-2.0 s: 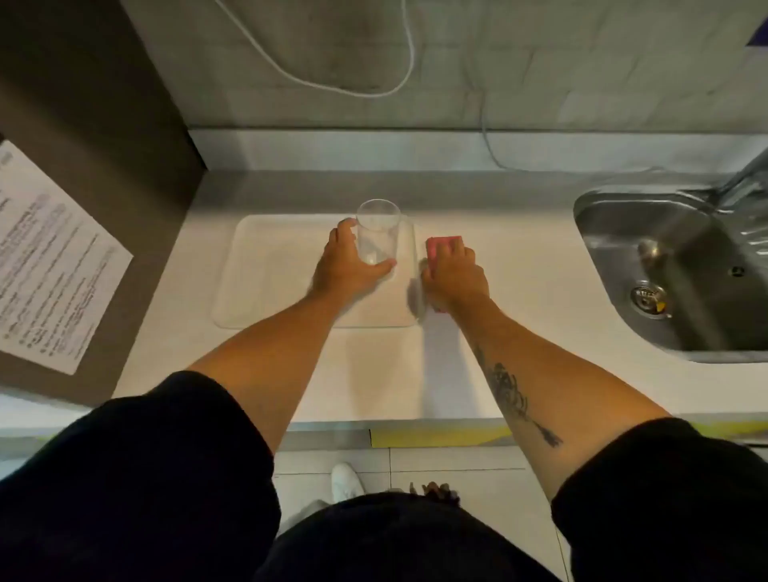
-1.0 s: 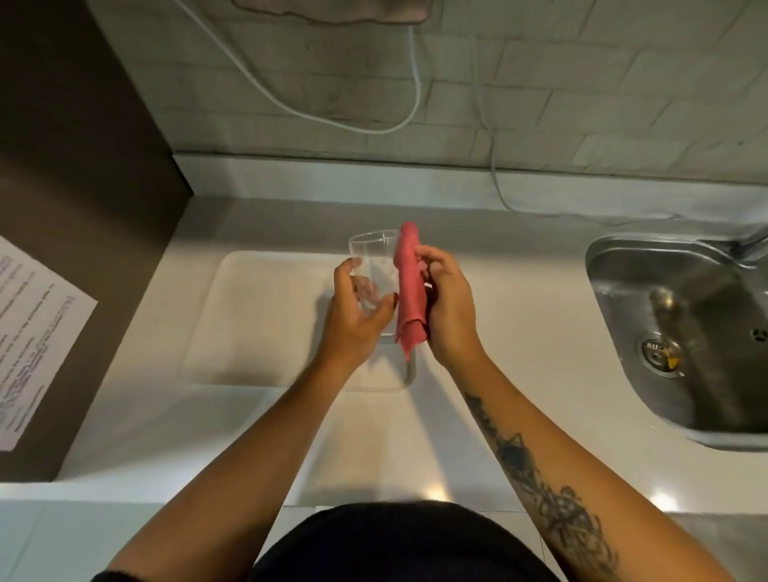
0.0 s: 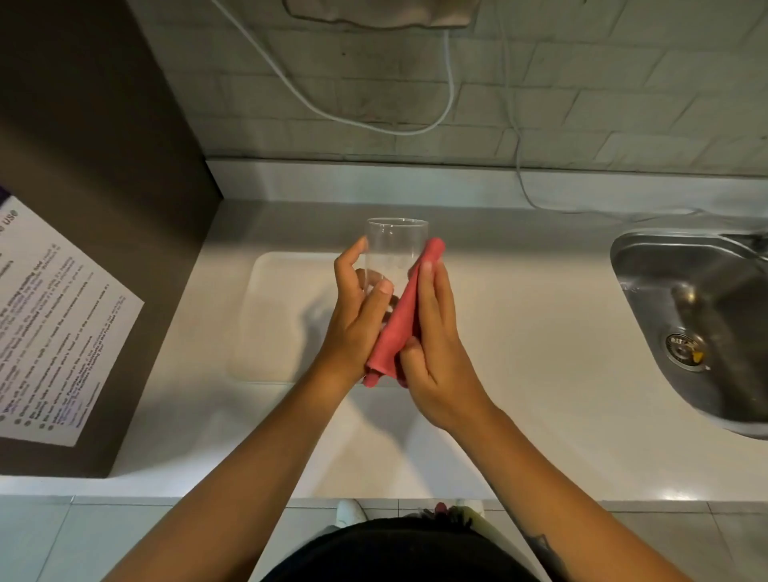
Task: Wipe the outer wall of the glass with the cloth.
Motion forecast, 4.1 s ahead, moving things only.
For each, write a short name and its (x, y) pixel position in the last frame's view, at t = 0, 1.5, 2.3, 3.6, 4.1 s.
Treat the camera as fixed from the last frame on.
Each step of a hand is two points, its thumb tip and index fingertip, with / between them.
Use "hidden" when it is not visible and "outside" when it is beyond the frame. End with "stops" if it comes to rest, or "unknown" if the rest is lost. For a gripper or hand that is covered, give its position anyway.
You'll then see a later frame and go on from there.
pink cleaning cloth: (403, 316) (416, 267) (420, 277) (420, 302) (408, 273)
left hand: (380, 277)/(368, 242) (395, 275)/(383, 242) (386, 273)/(385, 241) (413, 289)/(384, 246) (384, 269)/(377, 243)
right hand: (408, 331)/(423, 259) (424, 249)/(453, 194) (433, 252)/(457, 201) (430, 283)/(455, 236) (423, 255)/(447, 200)

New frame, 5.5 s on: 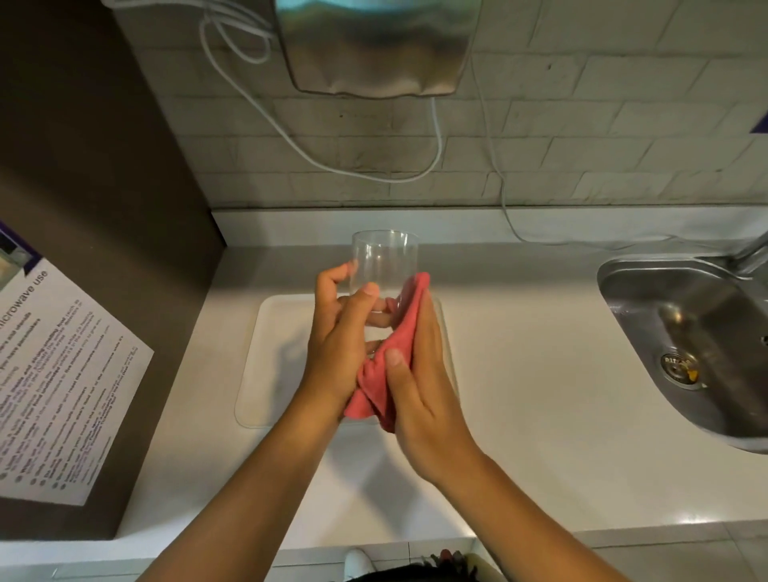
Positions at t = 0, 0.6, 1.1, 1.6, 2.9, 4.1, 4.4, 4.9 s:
clear drinking glass: (385, 300) (399, 317) (403, 315) (399, 320) (400, 313) (383, 297) (384, 299) (377, 295)
pink cleaning cloth: (395, 354) (411, 311) (415, 304) (423, 312) (417, 299) (397, 350) (399, 347) (393, 334)
left hand: (372, 285)/(367, 266) (388, 293)/(388, 280) (390, 291)/(392, 278) (417, 311)/(373, 274) (397, 300)/(384, 275) (388, 293)/(370, 260) (395, 298)/(364, 266) (363, 289)/(368, 267)
right hand: (394, 343)/(418, 282) (422, 288)/(440, 241) (431, 279)/(450, 230) (436, 295)/(446, 245) (424, 278)/(437, 230) (393, 347)/(423, 286) (397, 343)/(429, 282) (389, 334)/(420, 268)

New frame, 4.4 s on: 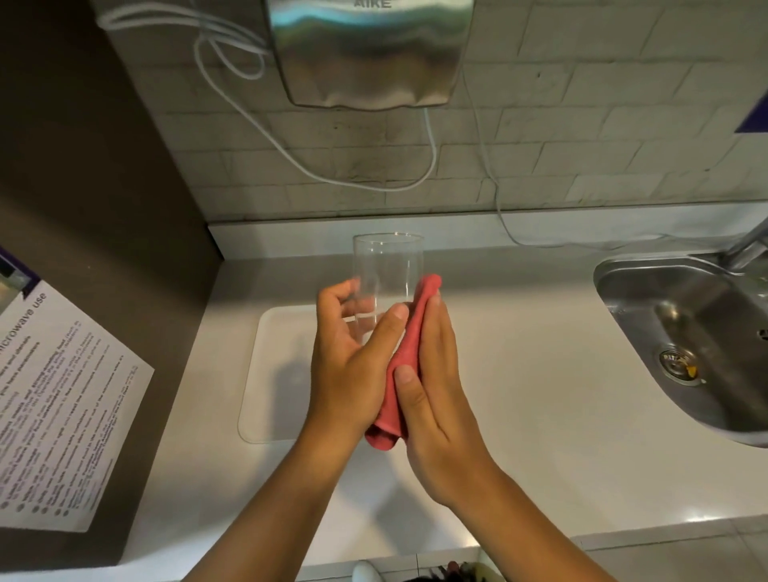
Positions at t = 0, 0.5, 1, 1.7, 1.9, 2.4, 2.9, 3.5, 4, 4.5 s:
clear drinking glass: (389, 311) (381, 306) (386, 307) (385, 296) (402, 315) (409, 299) (384, 298) (398, 311) (394, 313) (379, 304)
pink cleaning cloth: (406, 358) (399, 345) (405, 318) (401, 349) (420, 305) (421, 315) (402, 360) (415, 315) (411, 297) (400, 333)
left hand: (401, 309)/(367, 278) (367, 300)/(371, 278) (379, 301)/(377, 283) (374, 291)/(372, 272) (391, 308)/(390, 289) (404, 295)/(378, 266) (382, 292)/(370, 268) (396, 306)/(379, 274) (388, 302)/(376, 273) (373, 296)/(359, 267)
right hand: (404, 354)/(433, 292) (396, 345)/(423, 278) (403, 306)/(425, 244) (393, 351)/(419, 282) (426, 282)/(439, 228) (433, 295)/(447, 242) (406, 353)/(435, 283) (422, 297)/(434, 238) (424, 277)/(430, 224) (402, 321)/(429, 253)

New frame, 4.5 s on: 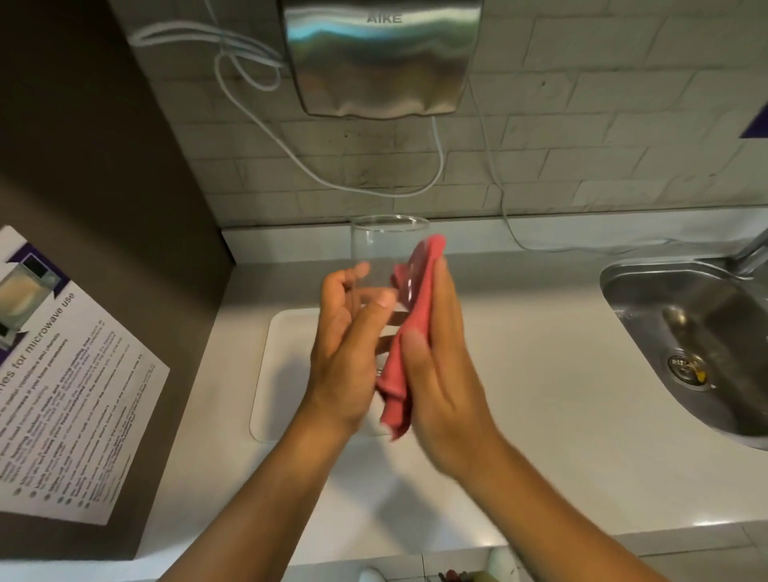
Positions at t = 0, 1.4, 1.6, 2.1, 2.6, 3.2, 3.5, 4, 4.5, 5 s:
clear drinking glass: (391, 302) (394, 308) (407, 316) (401, 293) (407, 291) (410, 311) (409, 308) (417, 311) (413, 312) (405, 299)
pink cleaning cloth: (412, 330) (410, 345) (425, 303) (417, 335) (424, 332) (430, 314) (425, 326) (434, 314) (431, 300) (435, 310)
left hand: (386, 294)/(372, 268) (381, 298)/(378, 269) (392, 302)/(393, 278) (388, 288)/(392, 267) (394, 278)/(395, 255) (412, 299)/(383, 262) (396, 288)/(389, 270) (395, 291)/(399, 280) (397, 290)/(396, 274) (401, 299)/(388, 270)
right hand: (414, 319)/(439, 254) (408, 347)/(432, 278) (435, 287)/(445, 229) (427, 319)/(437, 259) (429, 327)/(443, 265) (441, 306)/(458, 250) (432, 314)/(446, 255) (450, 287)/(445, 236) (435, 284)/(453, 230) (435, 278)/(423, 249)

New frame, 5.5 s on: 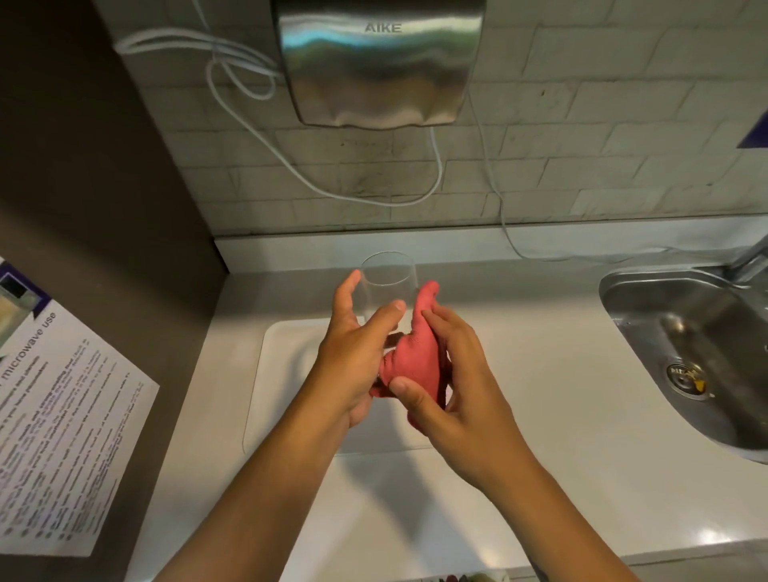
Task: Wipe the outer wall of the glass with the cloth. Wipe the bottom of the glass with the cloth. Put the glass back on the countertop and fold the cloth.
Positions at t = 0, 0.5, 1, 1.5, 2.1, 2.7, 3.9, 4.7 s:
clear drinking glass: (391, 314) (397, 314) (391, 317) (392, 318) (385, 316) (387, 314) (394, 339) (414, 348)
pink cleaning cloth: (415, 354) (434, 346) (437, 350) (444, 352) (442, 344) (448, 345) (479, 404) (514, 376)
left hand: (400, 302)/(365, 266) (412, 299)/(363, 284) (403, 299)/(362, 290) (403, 298)/(361, 283) (395, 296)/(363, 288) (395, 293)/(370, 282) (413, 365)/(379, 315) (511, 350)/(512, 358)
right hand: (395, 381)/(417, 307) (423, 348)/(438, 294) (429, 360)/(430, 306) (418, 387)/(431, 309) (424, 350)/(430, 308) (426, 355)/(433, 312) (483, 393)/(476, 358) (486, 397)/(496, 328)

